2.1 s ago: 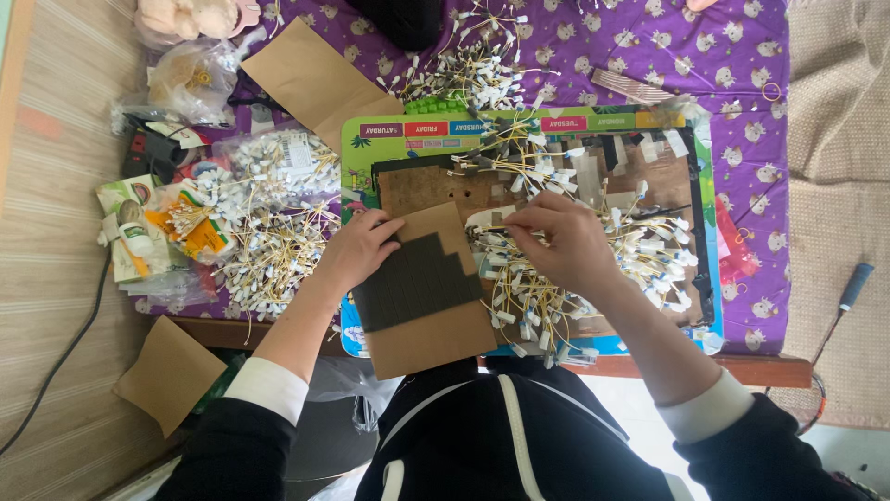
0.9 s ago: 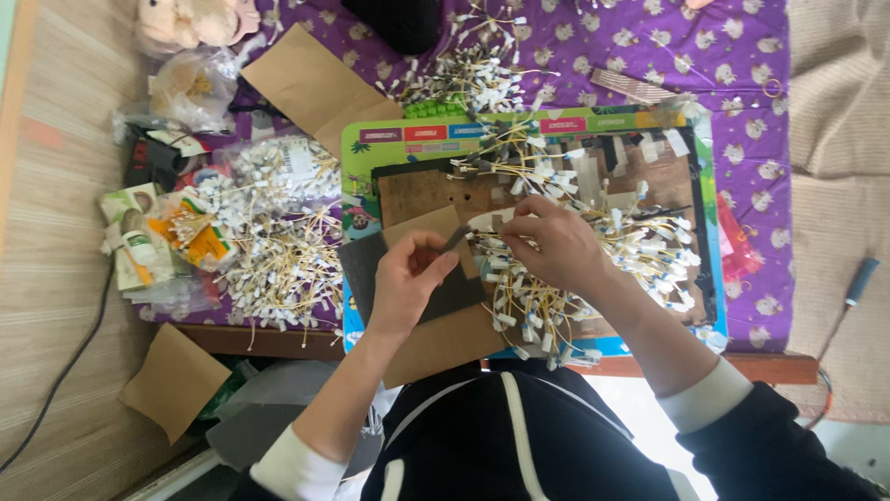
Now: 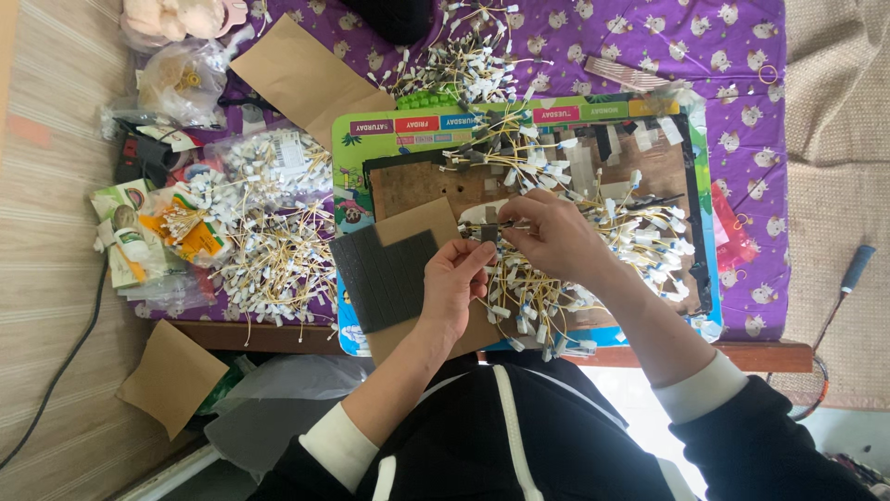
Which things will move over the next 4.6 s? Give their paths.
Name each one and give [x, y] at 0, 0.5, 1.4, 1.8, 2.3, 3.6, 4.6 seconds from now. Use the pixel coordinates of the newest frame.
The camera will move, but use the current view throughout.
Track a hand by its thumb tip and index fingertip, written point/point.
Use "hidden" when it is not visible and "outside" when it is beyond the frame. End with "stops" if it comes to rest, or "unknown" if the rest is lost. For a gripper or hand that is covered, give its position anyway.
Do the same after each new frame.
yellow wire with white connectors: [492, 227] [492, 227] [495, 229] [503, 208] [507, 232] [499, 144] hidden
small dark foam strip: [488, 234] [487, 234] [497, 232] [502, 218] [503, 232] hidden hidden
yellow wire with white connectors: hidden hidden hidden hidden hidden [642, 199] [595, 209]
left hand: [489, 246]/[483, 252] [487, 250]/[482, 256] [487, 226]/[483, 248] [459, 223]/[511, 246] [505, 246]/[510, 217] [497, 138]/[502, 129] [367, 247]/[364, 228]
right hand: [507, 234]/[504, 217] [505, 235]/[503, 220] [510, 236]/[509, 227] [523, 214]/[523, 208] [524, 235]/[523, 228] [641, 221]/[638, 211] [611, 220]/[617, 216]

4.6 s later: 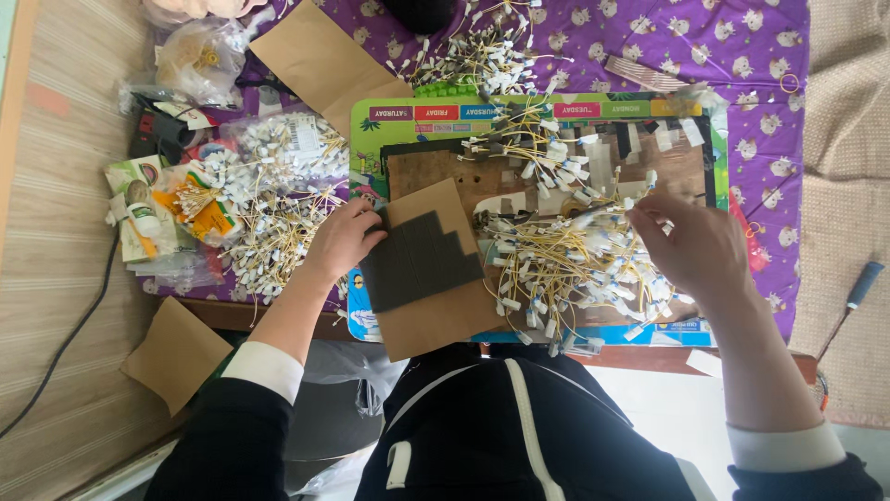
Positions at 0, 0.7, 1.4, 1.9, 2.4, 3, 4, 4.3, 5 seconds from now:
yellow wire with white connectors: [619, 207] [516, 210] [500, 215] [505, 215] [505, 221] [519, 220] [533, 242] [537, 256] hidden
small dark foam strip: hidden hidden [424, 219] [500, 226] [505, 223] [518, 204] [528, 240] [534, 256] hidden
left hand: [383, 235]/[381, 217] [383, 237]/[383, 209] [424, 241]/[414, 231] [495, 243]/[494, 246] [500, 218]/[499, 246] [466, 195]/[521, 205] [511, 234]/[518, 190] [540, 270]/[559, 237] [400, 211]/[412, 192]
right hand: [635, 219]/[640, 216] [531, 215]/[527, 204] [517, 232]/[511, 186] [523, 231]/[518, 198] [521, 231]/[519, 216] [544, 218]/[541, 207] [550, 246]/[553, 243] [547, 254]/[533, 260] [620, 185]/[623, 174]

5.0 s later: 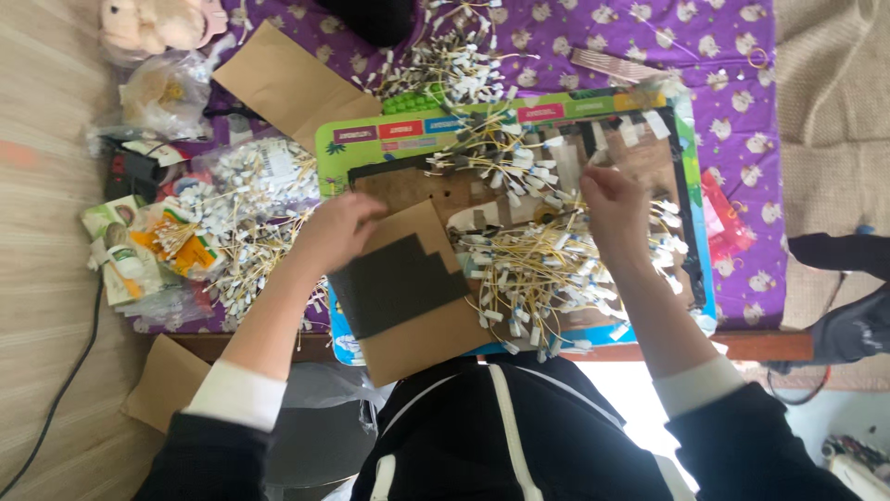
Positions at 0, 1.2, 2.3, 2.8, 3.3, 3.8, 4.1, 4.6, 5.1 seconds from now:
yellow wire with white connectors: [591, 164] [464, 232] [471, 228] [474, 232] [477, 239] [485, 233] [490, 247] [511, 262] [474, 133]
small dark foam strip: hidden hidden [470, 237] [475, 235] [475, 224] [488, 234] [494, 239] [514, 262] hidden
left hand: [374, 228]/[383, 208] [352, 267]/[346, 241] [465, 251]/[466, 253] [471, 231]/[478, 247] [428, 204]/[488, 228] [487, 244]/[487, 210] [451, 221]/[478, 206] [515, 279]/[523, 230] [459, 132]/[465, 119]
right hand: [586, 182]/[589, 170] [471, 235]/[465, 227] [486, 237]/[485, 218] [488, 237]/[487, 225] [502, 239]/[502, 233] [510, 242]/[511, 236] [517, 253]/[518, 244] [531, 263]/[527, 269] [622, 214]/[621, 209]

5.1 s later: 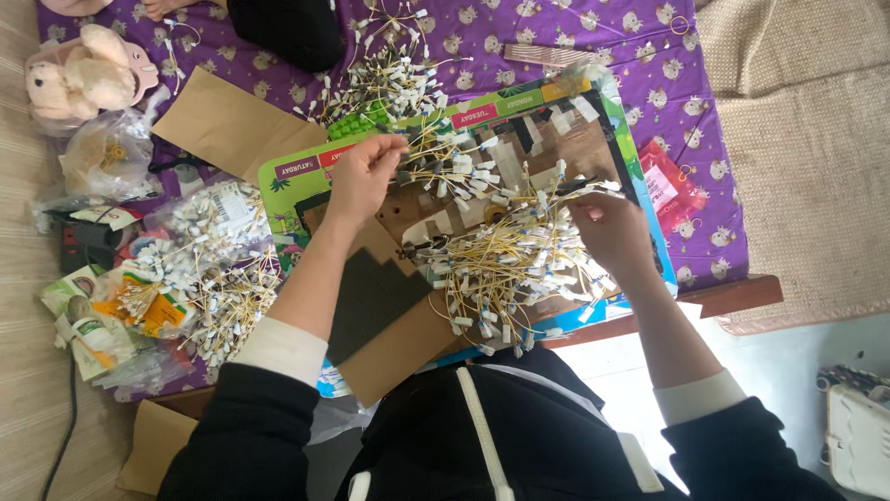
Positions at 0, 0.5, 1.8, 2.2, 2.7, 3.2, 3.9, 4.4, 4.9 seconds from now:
brown backing sheet with black foam strips: [387, 308] [387, 308] [374, 302] [370, 303] [363, 311] stops
yellow wire with white connectors: hidden hidden hidden hidden [405, 246] [416, 250] [427, 248] stops
small dark foam strip: hidden hidden hidden hidden [314, 267] [360, 269] [431, 258] [428, 254] [426, 248]
left hand: [399, 152]/[404, 139] [365, 181]/[365, 174] [303, 297]/[294, 285] [302, 302]/[286, 289] [311, 277]/[304, 273] [357, 280]/[348, 277] [429, 276]/[428, 274] [428, 256]/[427, 267] [387, 263]/[438, 260]
right hand: [570, 207]/[570, 202] [522, 231]/[522, 227] [465, 254]/[455, 241] [487, 249]/[466, 230] [431, 249]/[411, 234] [430, 247]/[422, 240] [442, 257]/[440, 236] [443, 259]/[439, 244] [442, 247]/[446, 246]

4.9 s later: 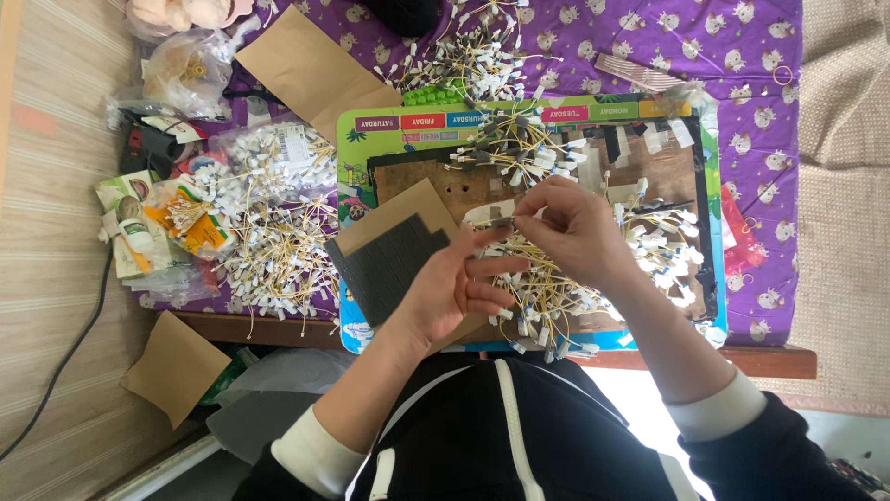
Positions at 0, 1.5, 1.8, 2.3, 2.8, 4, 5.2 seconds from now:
yellow wire with white connectors: [501, 223] [524, 274] [526, 270] [527, 283] hidden hidden hidden
small dark foam strip: [502, 223] [527, 275] [516, 265] [524, 281] hidden hidden hidden
left hand: [458, 229]/[503, 238] [528, 290]/[548, 244] [514, 279]/[525, 243] [532, 296]/[547, 265] [491, 148]/[502, 112] [420, 246]/[415, 222] [490, 252]/[486, 255]
right hand: [519, 225]/[522, 224] [542, 272]/[538, 277] [535, 284]/[538, 273] [538, 291]/[532, 291] [591, 238]/[586, 229] [491, 222]/[492, 217] [508, 239]/[509, 217]

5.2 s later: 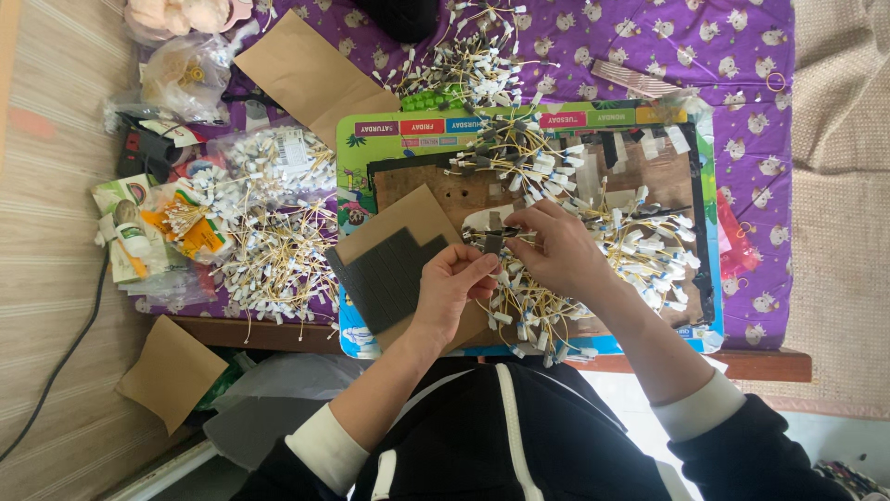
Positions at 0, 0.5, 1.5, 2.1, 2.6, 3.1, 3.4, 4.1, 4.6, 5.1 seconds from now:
yellow wire with white connectors: [495, 234] [496, 237] [515, 243] [525, 256] hidden hidden hidden hidden hidden hidden
small dark foam strip: [492, 242] [496, 240] [518, 241] [528, 256] hidden hidden hidden hidden hidden hidden
yellow wire with white connectors: hidden hidden hidden hidden hidden [507, 235] [498, 239] [484, 222] [493, 224] [490, 228]
left hand: [491, 258]/[486, 261] [493, 241]/[486, 256] [505, 232]/[513, 213] [530, 270]/[538, 234] [479, 140]/[481, 113] [404, 257]/[411, 228] [406, 257]/[404, 236] [401, 251]/[392, 225] [406, 253]/[387, 218] [406, 250]/[399, 232]
right hand: [508, 245]/[509, 223] [512, 246]/[509, 230] [539, 254]/[539, 245] [546, 257]/[543, 263] [567, 237]/[565, 233] [517, 254]/[512, 251] [510, 252]/[507, 245] [498, 227]/[485, 223] [513, 231]/[510, 229] [502, 234]/[500, 219]

